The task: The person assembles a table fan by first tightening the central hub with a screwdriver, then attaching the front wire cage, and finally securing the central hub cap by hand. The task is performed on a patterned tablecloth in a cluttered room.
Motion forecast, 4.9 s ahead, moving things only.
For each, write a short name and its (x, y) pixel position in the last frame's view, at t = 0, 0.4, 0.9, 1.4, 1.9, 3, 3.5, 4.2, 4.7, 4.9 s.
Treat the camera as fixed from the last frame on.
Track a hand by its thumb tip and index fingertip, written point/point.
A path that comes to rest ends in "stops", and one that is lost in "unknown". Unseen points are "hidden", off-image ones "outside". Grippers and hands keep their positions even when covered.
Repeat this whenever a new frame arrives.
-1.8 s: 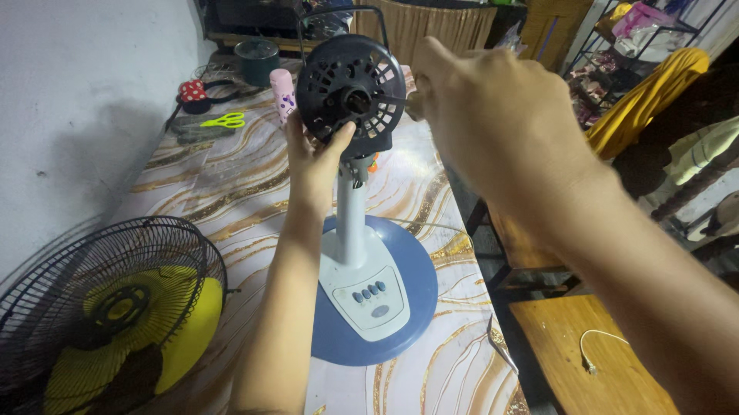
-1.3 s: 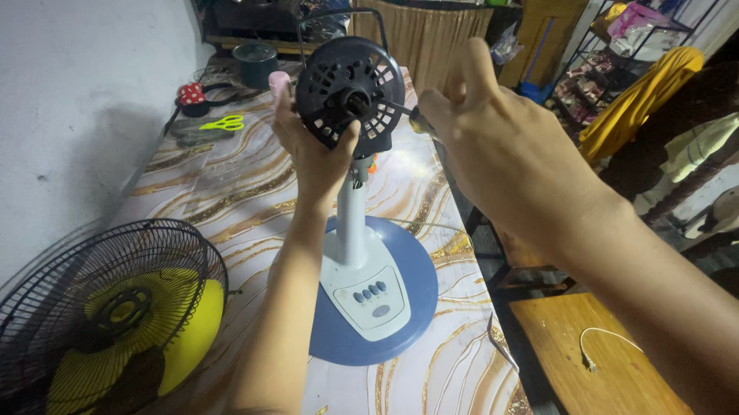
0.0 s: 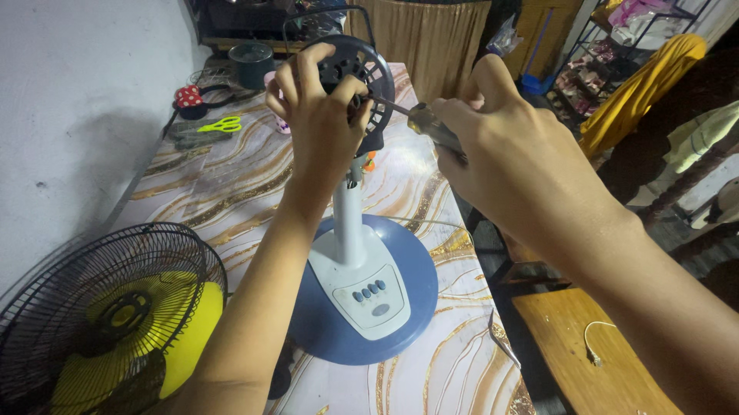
screwdriver with dark handle: (425, 120) (422, 121) (422, 121) (419, 119) (408, 112) (410, 112) (405, 121) (420, 144) (426, 150) (425, 149)
fan stand with black motor head and blue base: (349, 202) (349, 203) (349, 204) (348, 203) (348, 204) (305, 241) (305, 241) (340, 214) (345, 211) (346, 210)
left hand: (372, 104)/(363, 96) (373, 103)/(361, 93) (372, 102)/(360, 94) (371, 104)/(361, 94) (371, 105)/(361, 71) (408, 322)/(439, 288) (401, 313)/(456, 276) (353, 121)/(347, 96) (353, 115)/(350, 96) (360, 123)/(346, 96)
right hand: (446, 157)/(443, 103) (442, 157)/(435, 106) (443, 156)/(437, 107) (441, 151)/(436, 105) (410, 132)/(422, 67) (416, 121)/(443, 95) (403, 171)/(417, 108) (430, 175)/(445, 143) (433, 184)/(449, 148) (431, 184)/(447, 150)

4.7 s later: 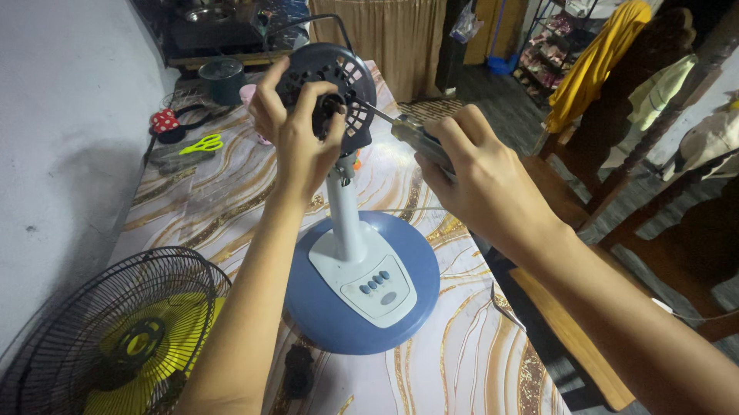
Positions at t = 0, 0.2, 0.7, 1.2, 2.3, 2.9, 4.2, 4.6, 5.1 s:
screwdriver with dark handle: (411, 134) (410, 133) (410, 135) (399, 129) (380, 111) (374, 103) (379, 110) (385, 115) (398, 121)
right hand: (421, 163)/(431, 129) (419, 163)/(430, 131) (418, 164)/(429, 133) (402, 149)/(410, 128) (401, 135)/(412, 108) (407, 136)/(387, 82) (412, 130)/(404, 89) (422, 147)/(427, 136) (401, 98)/(401, 128)

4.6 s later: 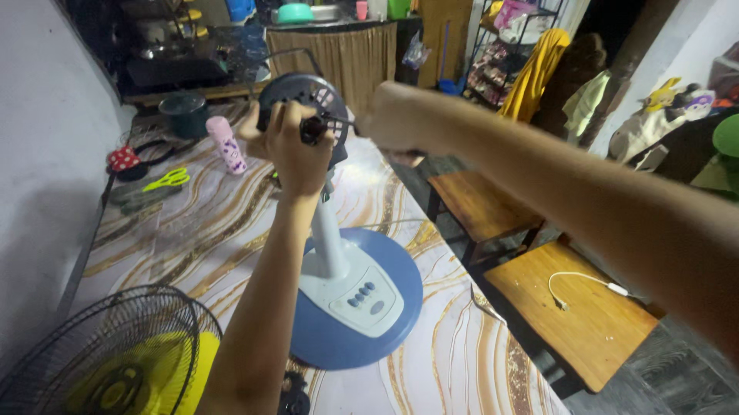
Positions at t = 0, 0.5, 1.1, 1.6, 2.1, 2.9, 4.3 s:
screwdriver with dark handle: (360, 127) (372, 132) (389, 136) (433, 138) (361, 135) (367, 131) (388, 132)
left hand: (324, 129)/(312, 116) (325, 123)/(312, 113) (325, 119)/(314, 108) (327, 134)/(263, 92) (313, 134)/(257, 93) (310, 138)/(261, 94) (328, 126)/(317, 114)
right hand: (397, 153)/(400, 142) (373, 110)/(376, 137) (380, 115)/(371, 116) (416, 149)/(419, 130) (341, 149)/(360, 128) (345, 148)/(369, 127) (395, 148)/(385, 117)

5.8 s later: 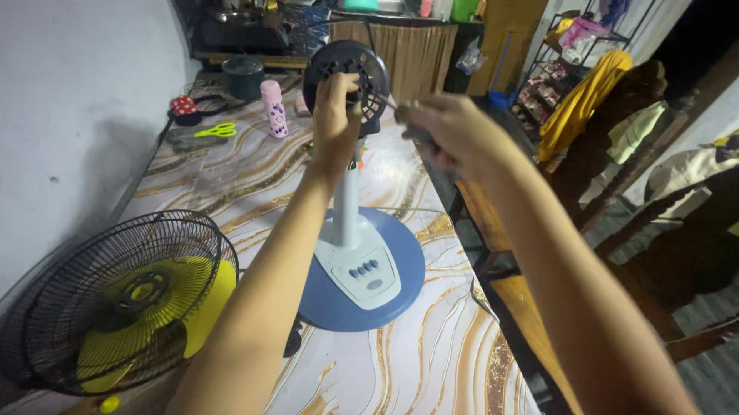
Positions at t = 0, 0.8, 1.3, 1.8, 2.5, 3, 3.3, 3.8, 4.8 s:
screwdriver with dark handle: (406, 118) (371, 336) (374, 342) (372, 356) stops
black wire fan cage: (141, 290) (141, 290) (141, 290) (141, 290) (124, 311) (159, 260) (192, 240) (293, 209) (353, 110)
left hand: (354, 106)/(357, 80) (323, 331)/(317, 317) (332, 364)/(329, 355) (216, 378)/(216, 362) (85, 399)/outside (107, 391)/(75, 374) (143, 366)/(116, 345) (193, 321)/(201, 303) (267, 186)/(272, 182)
right hand: (407, 115)/(400, 119) (380, 352)/(367, 328) (384, 357)/(370, 337) (301, 327)/(303, 314) (200, 305)/(212, 281) (253, 257)/(266, 235) (306, 252)/(310, 227) (448, 228)/(444, 199) (484, 125)/(481, 108)

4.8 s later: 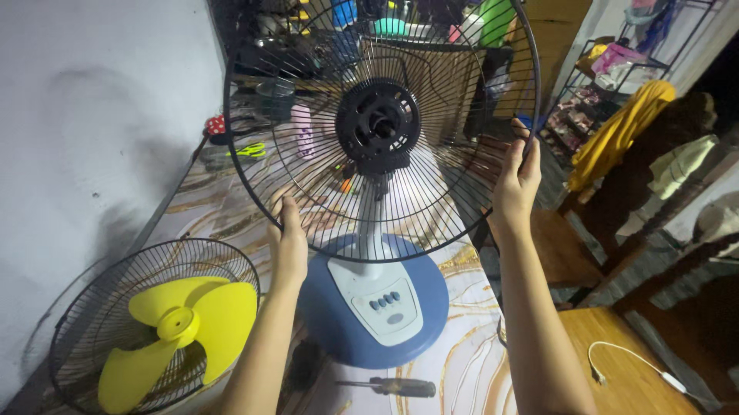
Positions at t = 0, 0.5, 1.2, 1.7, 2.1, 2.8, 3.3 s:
left hand: (288, 199)/(293, 195) (299, 209)/(294, 205) (302, 211)/(302, 206) (313, 215)/(309, 212) (298, 206)/(286, 195) (384, 147)/(375, 111) (383, 131)/(386, 117)
right hand: (517, 143)/(514, 126) (510, 126)/(507, 109) (506, 124)/(501, 115) (503, 119)/(495, 113) (507, 110)/(504, 109) (501, 103)/(506, 111) (499, 108)/(501, 114)

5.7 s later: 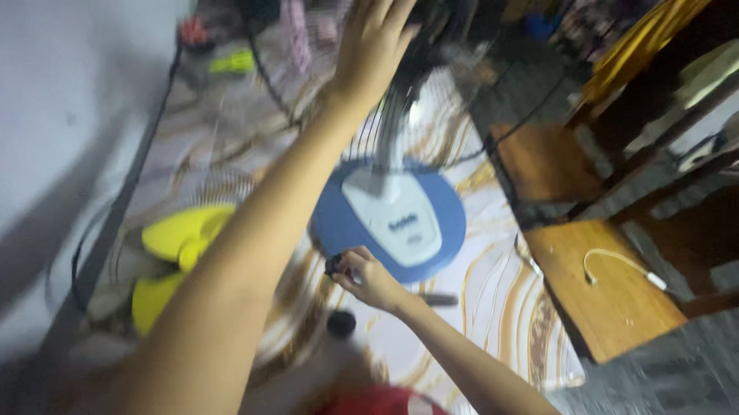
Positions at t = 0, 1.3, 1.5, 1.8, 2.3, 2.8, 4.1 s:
black wire fan cage: (410, 46) outside outside outside outside (426, 5) (424, 4)
black plastic hub lock nut: (336, 266) outside outside outside outside outside outside
left hand: (418, 27)/outside (415, 32)/outside (415, 36)/outside (414, 39)/outside (415, 34)/outside (419, 36)/outside (427, 40)/outside
right hand: (339, 278)/(346, 270) (415, 31)/outside (416, 34)/outside (420, 37)/outside (421, 39)/outside (425, 28)/outside (437, 20)/outside

